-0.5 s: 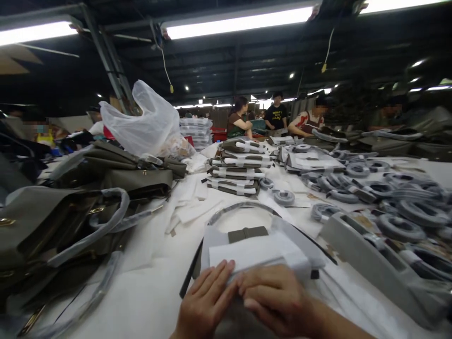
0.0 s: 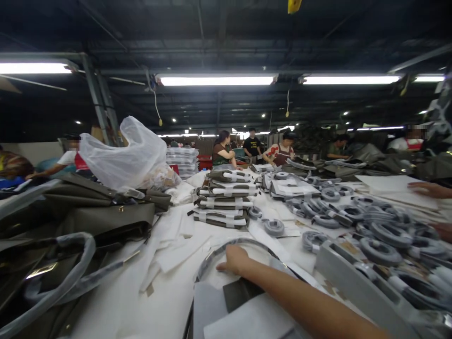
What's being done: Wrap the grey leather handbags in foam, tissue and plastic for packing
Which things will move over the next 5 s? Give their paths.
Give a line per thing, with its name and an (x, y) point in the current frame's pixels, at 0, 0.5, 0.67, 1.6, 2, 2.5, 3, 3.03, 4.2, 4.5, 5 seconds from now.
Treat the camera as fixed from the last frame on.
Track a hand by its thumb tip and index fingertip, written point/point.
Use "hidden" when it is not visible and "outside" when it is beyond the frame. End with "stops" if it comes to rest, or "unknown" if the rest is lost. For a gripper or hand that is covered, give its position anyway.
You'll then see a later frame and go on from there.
grey leather handbag with white wrapping: (250, 315) (246, 323) (245, 326) (258, 315) (261, 315) stops
translucent white foam strip: hidden (224, 263) (218, 257) (210, 250) (232, 329) outside outside outside outside outside outside
right hand: (218, 266)/(225, 256) (216, 253)/(215, 254) (212, 251)/(211, 249) (204, 255)/(206, 263) (234, 321)/(216, 325) outside outside outside outside outside outside

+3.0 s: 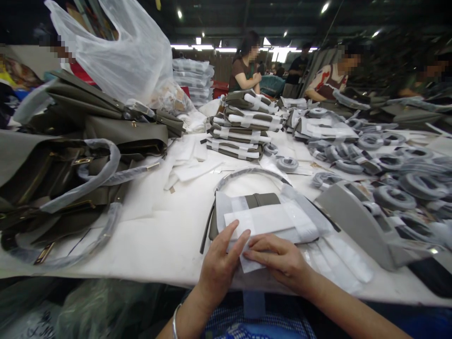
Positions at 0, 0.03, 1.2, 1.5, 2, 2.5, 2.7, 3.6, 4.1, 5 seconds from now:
translucent white foam strip: (251, 259) (251, 260) (250, 275) (252, 279) (253, 278) (240, 209) (236, 217) (241, 217) (252, 279) (246, 237)
left hand: (239, 249)/(245, 236) (240, 250)/(247, 236) (238, 248)/(250, 235) (234, 259)/(253, 235) (241, 249)/(253, 237) stops
right hand: (262, 261)/(246, 257) (262, 265)/(247, 260) (267, 284)/(251, 277) (266, 276)/(252, 270) (265, 255)/(257, 244) (236, 199)/(244, 207) (230, 202)/(235, 209) (251, 222)/(240, 209) (263, 292)/(251, 285) (253, 221)/(242, 224)

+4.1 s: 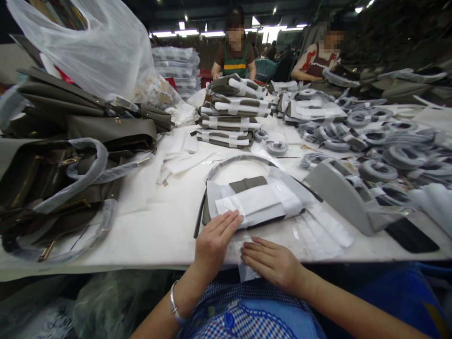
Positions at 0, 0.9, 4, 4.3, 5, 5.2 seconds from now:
grey leather handbag with white wrapping: (254, 200) (251, 199) hidden (245, 202) stops
translucent white foam strip: (244, 254) (236, 218) hidden (233, 208) (225, 202) (226, 203)
right hand: (254, 264)/(242, 259) (241, 203)/(232, 207) (412, 224)/(411, 233) (391, 230)/(381, 233) (236, 207)/(237, 211) (231, 202)/(235, 207)

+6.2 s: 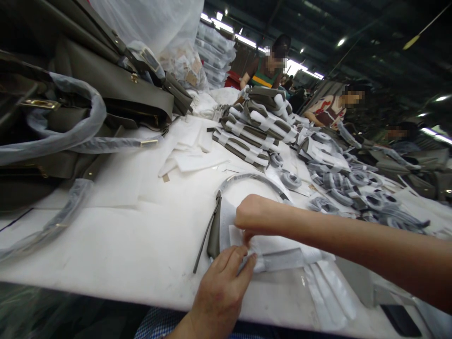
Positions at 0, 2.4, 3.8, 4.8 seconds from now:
grey leather handbag with white wrapping: (265, 237) (276, 240) (304, 211) (375, 288)
translucent white foam strip: (246, 243) (254, 241) (295, 241) (377, 307)
coiled strap in plastic: (291, 180) (291, 180) (290, 179) (286, 211)
left hand: (247, 269)/(256, 255) (251, 285)/(265, 267) (275, 130)/(255, 159) (397, 177)/(347, 196)

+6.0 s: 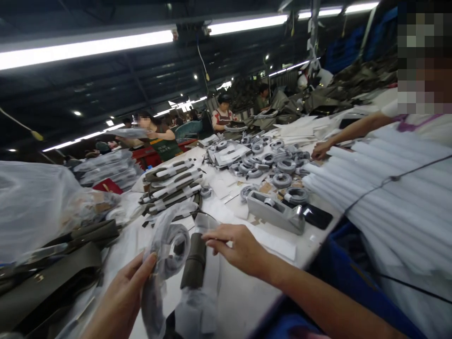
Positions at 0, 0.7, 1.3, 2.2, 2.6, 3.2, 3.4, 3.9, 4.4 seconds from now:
grey leather handbag with white wrapping: (194, 282) (194, 271) (186, 280) (180, 310) (177, 309) (166, 321) (161, 330) outside (163, 338)
translucent white foam strip: (194, 303) (192, 291) (186, 297) (181, 315) (179, 314) (172, 321) (169, 327) (166, 332) (168, 331)
coiled strap in plastic: (174, 249) (174, 238) (176, 236) (177, 232) (175, 230) (175, 238) stops
small white tissue strip: hidden (248, 216) (230, 223) (173, 248) (165, 250) (148, 249) (175, 252) (169, 258) (163, 259)
left hand: (163, 253)/(166, 250) (159, 249)/(162, 241) (157, 248)/(167, 239) (166, 247)/(173, 259) (162, 250)/(174, 247) (153, 252)/(146, 232) (153, 257)/(161, 247) (155, 262)/(158, 254) (157, 261)/(159, 255)
right hand: (210, 241)/(202, 239) (249, 225)/(250, 220) unknown

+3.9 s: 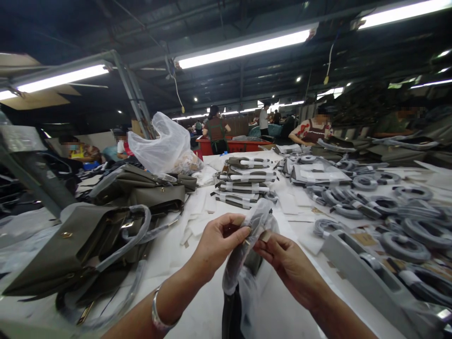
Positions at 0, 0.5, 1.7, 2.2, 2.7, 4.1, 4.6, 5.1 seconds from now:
grey leather handbag with white wrapping: (242, 287) (243, 288) (245, 290) (251, 290) (256, 289) (261, 261) stops
translucent white foam strip: (248, 287) (248, 288) (248, 287) (252, 287) (257, 294) (257, 276) stops
coiled strap in plastic: (261, 226) (260, 224) (259, 216) (262, 215) (261, 214) (250, 215) (250, 216) (248, 219)
small white tissue strip: (260, 235) (253, 232) (246, 225) (247, 227) (249, 226) (242, 227) stops
left hand: (253, 231)/(251, 226) (252, 230)/(251, 227) (243, 228)/(243, 220) (243, 232)/(247, 227) (247, 239)/(253, 225) (248, 229)/(238, 221) stops
right hand: (264, 235)/(254, 239) (256, 232)/(255, 234) (249, 229)/(248, 232) (248, 231)/(248, 234) (251, 230)/(250, 235) (393, 273)/(403, 287) (440, 278)/(433, 283) (445, 330)/outside

